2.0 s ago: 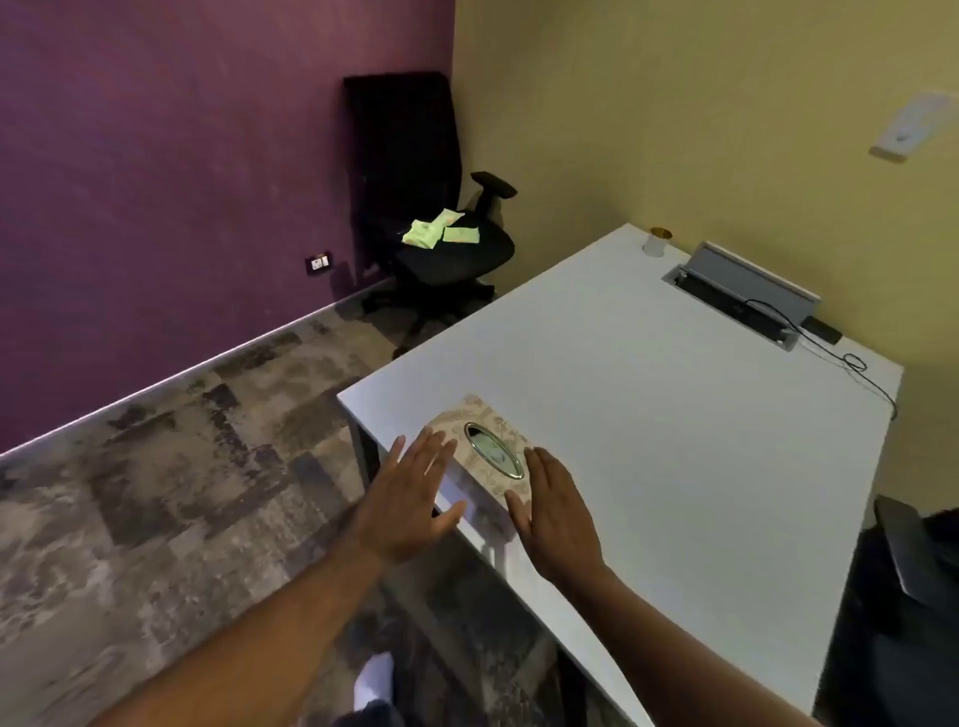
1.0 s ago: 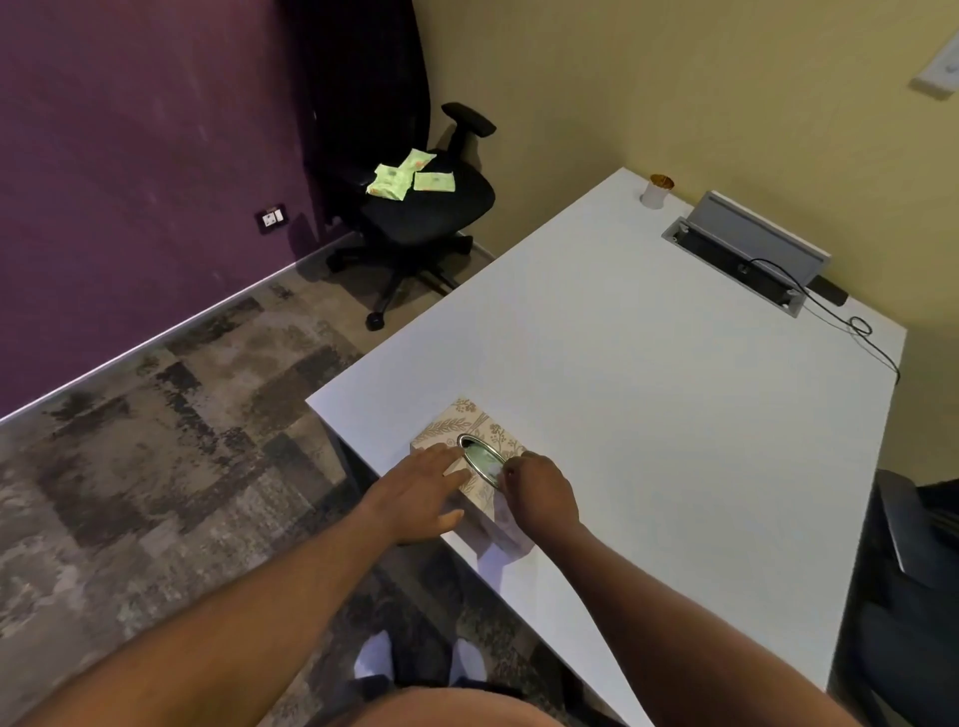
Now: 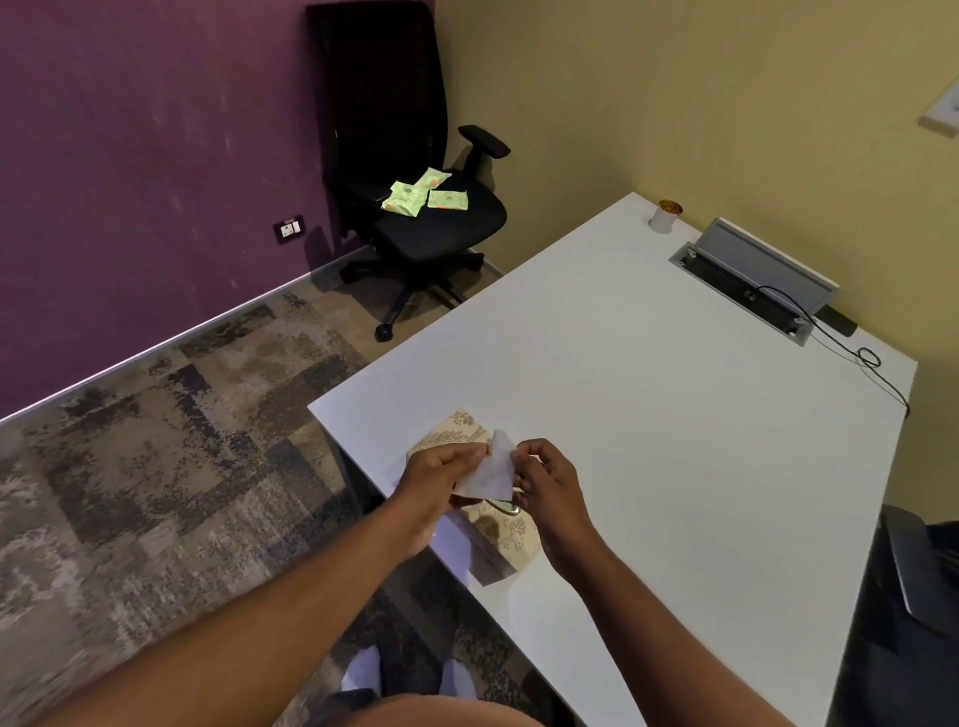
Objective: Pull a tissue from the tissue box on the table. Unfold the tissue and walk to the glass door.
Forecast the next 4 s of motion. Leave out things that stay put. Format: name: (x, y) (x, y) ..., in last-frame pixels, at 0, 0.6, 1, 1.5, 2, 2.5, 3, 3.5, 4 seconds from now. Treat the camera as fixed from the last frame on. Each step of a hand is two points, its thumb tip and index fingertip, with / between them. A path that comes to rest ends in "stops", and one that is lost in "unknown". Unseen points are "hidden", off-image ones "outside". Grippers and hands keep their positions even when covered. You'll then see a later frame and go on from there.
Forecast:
white tissue: (491, 469) (454, 444) (382, 447) (237, 520) outside outside outside outside hidden
left hand: (481, 452)/(489, 449) (432, 433)/(418, 410) (369, 451)/(388, 443) (215, 536)/(210, 506) outside outside outside outside unknown
right hand: (519, 457)/(511, 468) (480, 437)/(498, 412) (380, 460)/(388, 428) (232, 535)/(226, 496) outside outside outside outside unknown

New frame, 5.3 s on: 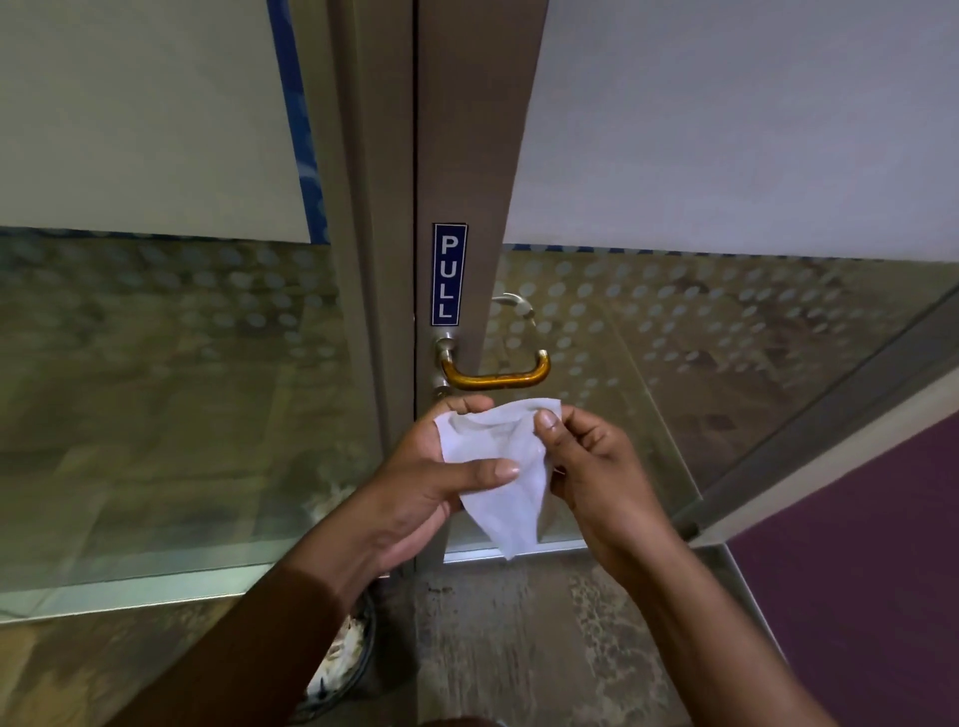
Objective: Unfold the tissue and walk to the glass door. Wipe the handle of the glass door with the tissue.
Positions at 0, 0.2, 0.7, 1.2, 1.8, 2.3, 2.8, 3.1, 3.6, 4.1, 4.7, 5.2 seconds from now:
white tissue: (502, 466) (508, 443) (512, 422) (515, 432) (509, 404) (478, 375) (534, 376) (539, 375) (535, 375) (518, 368) (520, 367) (549, 368)
left hand: (512, 468)/(494, 413) (507, 464)/(503, 404) (465, 419)/(434, 377) (468, 467)/(464, 395) (433, 380)/(439, 373) (442, 354)/(416, 357) (452, 220)/(452, 133) (454, 226)/(456, 121) stops
right hand: (545, 411)/(519, 418) (555, 403)/(527, 409) (586, 388)/(576, 381) (555, 459)/(556, 417) (572, 386)/(570, 384) (521, 369)/(517, 351) (460, 368)/(449, 358) (458, 383)/(455, 376) (458, 367)/(444, 349) (485, 382)/(482, 387) (485, 380)/(487, 393) (481, 375)/(482, 393)

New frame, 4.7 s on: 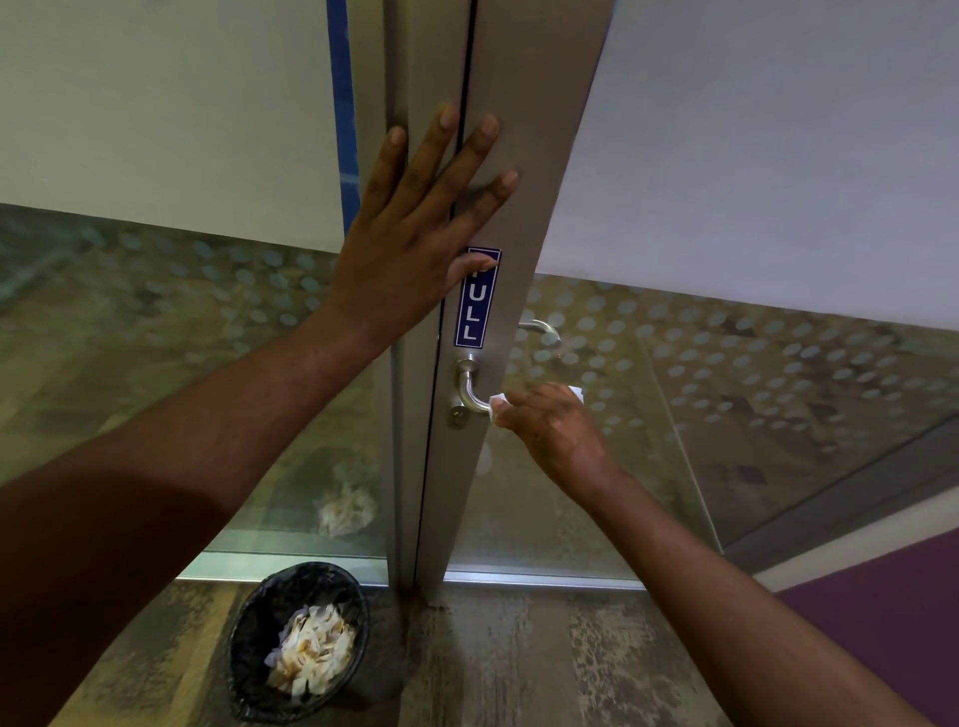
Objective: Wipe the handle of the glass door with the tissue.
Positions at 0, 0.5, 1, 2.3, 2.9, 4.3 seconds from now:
white tissue: (539, 399) (568, 403) (552, 390) (550, 410) (534, 411) (535, 412)
right hand: (501, 407)/(502, 420) (498, 402)/(497, 420) (543, 408)/(534, 401) (567, 387)/(562, 389) (537, 415)/(539, 391) (558, 399)/(565, 394)

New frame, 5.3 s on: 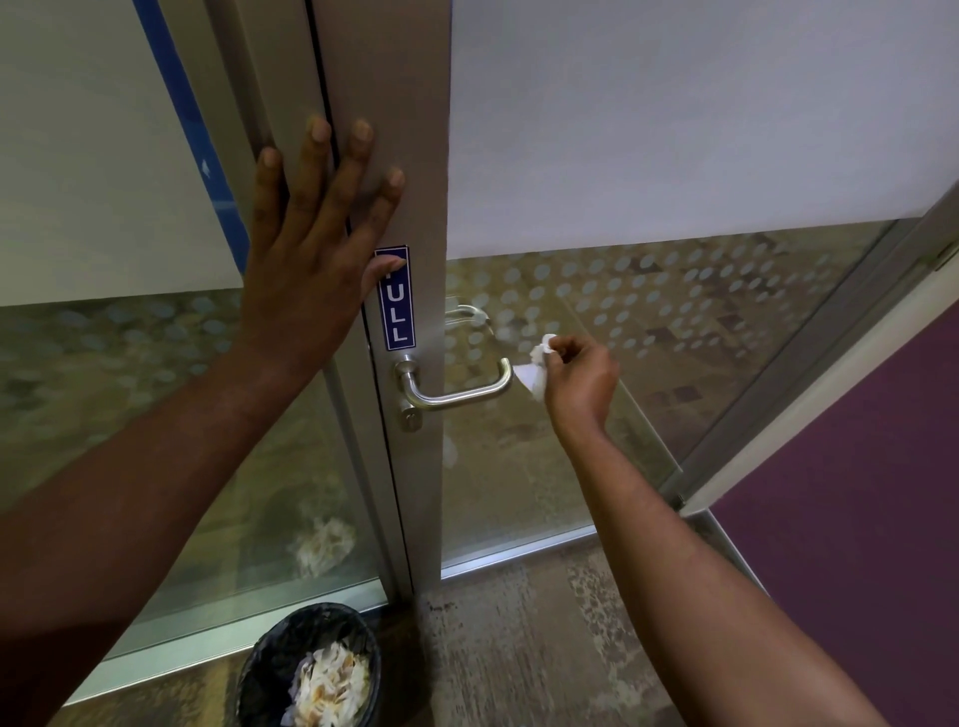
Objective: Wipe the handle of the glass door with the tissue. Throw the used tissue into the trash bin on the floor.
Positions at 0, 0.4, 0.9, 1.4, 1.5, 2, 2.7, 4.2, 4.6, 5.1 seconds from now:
white tissue: (535, 369) (491, 373) (493, 368) (491, 368) (492, 369) (482, 395) (433, 415) (411, 529) (321, 580) (145, 652)
left hand: (386, 251)/(382, 155) (385, 253)/(380, 155) (385, 252)/(381, 155) (384, 252)/(379, 157) (384, 251)/(379, 158) (382, 251)/(379, 157) (380, 253)/(380, 158) (377, 499)/(389, 520) (324, 589)/(292, 576) (122, 683)/(133, 637)
right hand: (547, 355)/(548, 345) (498, 365)/(488, 370) (508, 356)/(508, 357) (503, 359)/(503, 365) (505, 361)/(508, 363) (480, 404)/(477, 388) (438, 424)/(426, 408) (425, 500)/(395, 511) (329, 548)/(305, 558) (162, 634)/(129, 630)

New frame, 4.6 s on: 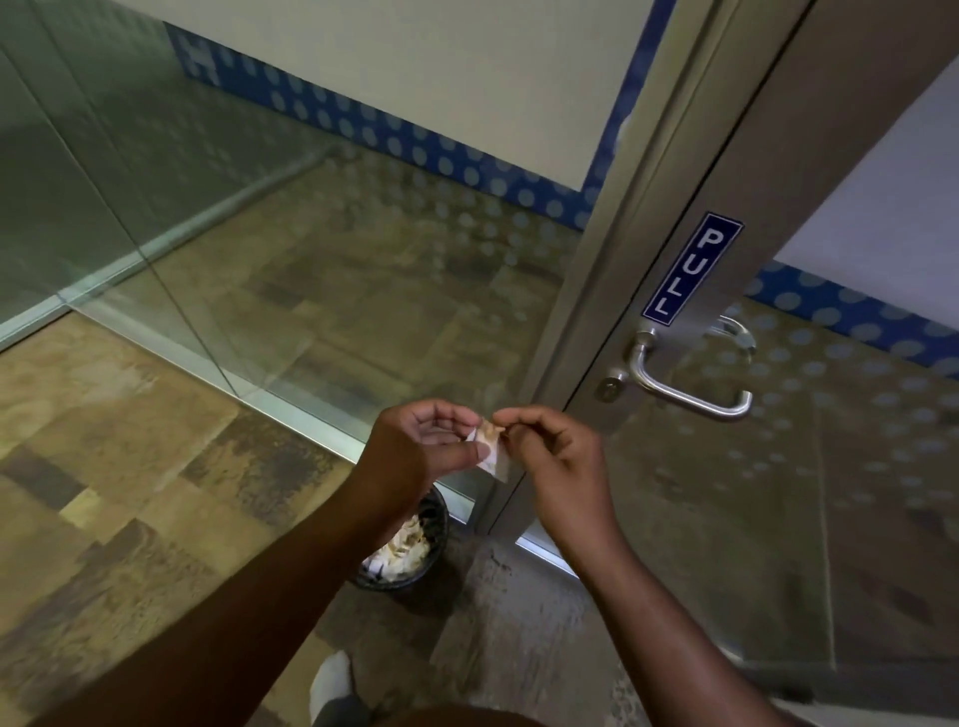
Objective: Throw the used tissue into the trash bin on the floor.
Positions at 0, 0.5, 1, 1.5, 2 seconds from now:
white tissue: (487, 445) (373, 399) (333, 406) (346, 421) hidden
left hand: (482, 454)/(472, 427) (355, 405)/(369, 387) (333, 420)/(331, 400) (281, 450)/(289, 430) (265, 484)/(282, 467)
right hand: (506, 429)/(490, 420) (385, 397)/(377, 378) (336, 417)/(334, 393) (355, 435)/(351, 418) (402, 504)/(391, 495)

